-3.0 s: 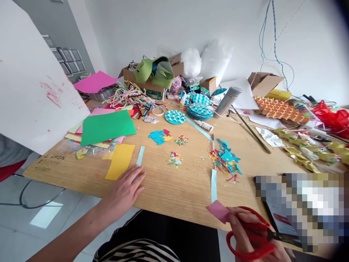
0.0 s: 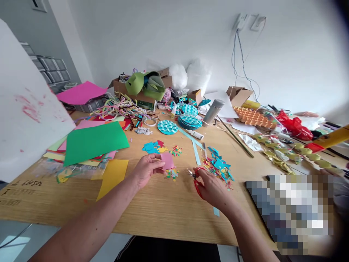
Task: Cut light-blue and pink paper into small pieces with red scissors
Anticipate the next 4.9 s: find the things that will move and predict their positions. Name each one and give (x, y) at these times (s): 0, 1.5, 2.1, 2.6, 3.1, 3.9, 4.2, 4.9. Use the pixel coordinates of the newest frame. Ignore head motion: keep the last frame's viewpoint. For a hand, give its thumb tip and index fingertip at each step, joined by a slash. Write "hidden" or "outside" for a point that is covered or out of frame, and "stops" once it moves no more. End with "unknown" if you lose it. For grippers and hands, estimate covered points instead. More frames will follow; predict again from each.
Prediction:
red scissors: (196, 181) (150, 157) (143, 160) (144, 162) (146, 163) stops
small pink paper piece: (167, 161) (145, 144) (142, 145) (145, 146) (147, 148) (148, 149) stops
pile of tiny multicolored paper bits: (176, 151) (176, 151) (176, 151) (175, 149) (175, 147) (176, 143) (176, 141) (176, 139)
left hand: (166, 163)/(163, 159) (146, 146)/(145, 147) (143, 145)/(141, 147) (146, 147)/(143, 148) (148, 148)/(145, 150) (150, 150)/(147, 150) stops
right hand: (200, 180)/(195, 175) (174, 145)/(171, 140) (170, 148)/(169, 137) (174, 162)/(168, 149) (182, 169)/(173, 155) (183, 159)/(176, 147) (180, 159)/(173, 146) (179, 156)/(173, 143)

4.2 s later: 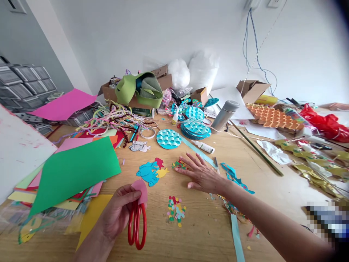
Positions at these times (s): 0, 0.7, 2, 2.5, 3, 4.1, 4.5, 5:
pile of round multicolored paper bits: (176, 210) (176, 210) (176, 205) (178, 198) (178, 191) (181, 186) (180, 181) (178, 181)
right hand: (186, 188)/(176, 169) (185, 184)/(177, 165) (183, 253)/(167, 206) outside/(175, 225) (193, 221)/(175, 196) (197, 223)/(180, 196) (192, 207)/(179, 182) (190, 206)/(181, 179)

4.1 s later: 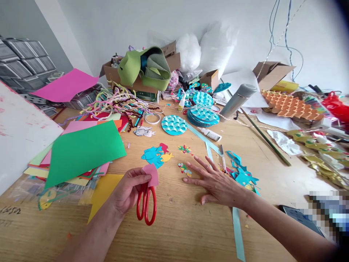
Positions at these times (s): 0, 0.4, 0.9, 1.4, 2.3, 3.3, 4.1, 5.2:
red scissors: (146, 200) (146, 200) (147, 200) (147, 203) (147, 205) (146, 206) (145, 207) (162, 191)
left hand: (151, 176)/(148, 174) (152, 176)/(148, 174) (153, 177)/(149, 175) (153, 178)/(149, 176) (152, 180)/(149, 178) (152, 181)/(149, 180) (153, 183)/(148, 183) (152, 180)/(150, 178)
right hand: (199, 203)/(184, 179) (195, 189)/(183, 166) (193, 188)/(185, 163) (190, 193)/(182, 166) (191, 189)/(185, 163) (189, 185)/(185, 167) (187, 177)/(187, 165) (170, 191)/(168, 192)

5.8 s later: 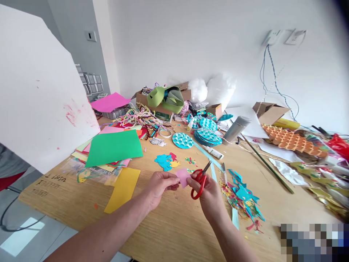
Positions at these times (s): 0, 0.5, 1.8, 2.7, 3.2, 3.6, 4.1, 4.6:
red scissors: (201, 180) (196, 190) (207, 191) (206, 187) (197, 199) stops
small pink paper piece: (183, 177) (191, 175) (193, 180) (183, 175) (179, 172) stops
left hand: (182, 179)/(180, 182) (197, 175)/(201, 180) (191, 174)/(189, 185) (189, 175)/(189, 175) (185, 171)/(185, 173) stops
right hand: (186, 178)/(192, 178) (200, 188)/(195, 191) (200, 185)/(202, 187) (197, 180)/(198, 186) (186, 188)/(191, 207) (185, 190)/(191, 207) stops

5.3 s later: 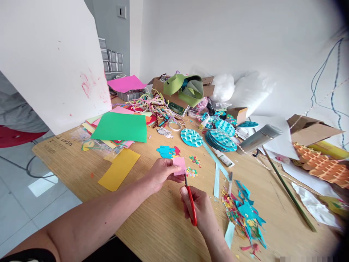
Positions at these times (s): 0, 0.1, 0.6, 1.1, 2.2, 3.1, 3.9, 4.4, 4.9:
small pink paper piece: (179, 166) (179, 166) (179, 166) (180, 168) (180, 170) (180, 172) (181, 174) (181, 176) (181, 177)
left hand: (184, 168)/(185, 170) (184, 168)/(184, 170) (184, 168)/(184, 170) (185, 170)/(185, 172) (185, 171)/(186, 173) (184, 172)/(185, 174) (185, 171)/(185, 173) (184, 174)/(182, 177) (185, 176)/(180, 180)

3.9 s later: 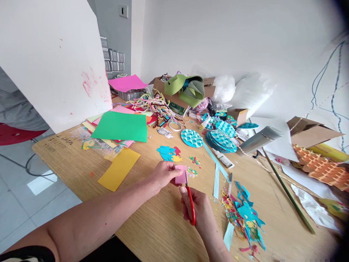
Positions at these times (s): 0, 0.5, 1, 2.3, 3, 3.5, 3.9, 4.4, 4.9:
small pink paper piece: (181, 174) (181, 176) (181, 178) (175, 170) stops
left hand: (185, 172)/(185, 174) (184, 174)/(182, 178) (185, 176)/(180, 180) (180, 166)/(178, 169) (178, 163)/(177, 164) (181, 167)/(180, 168) (182, 167)/(180, 168) (183, 168)/(181, 169) (184, 174)/(180, 169)

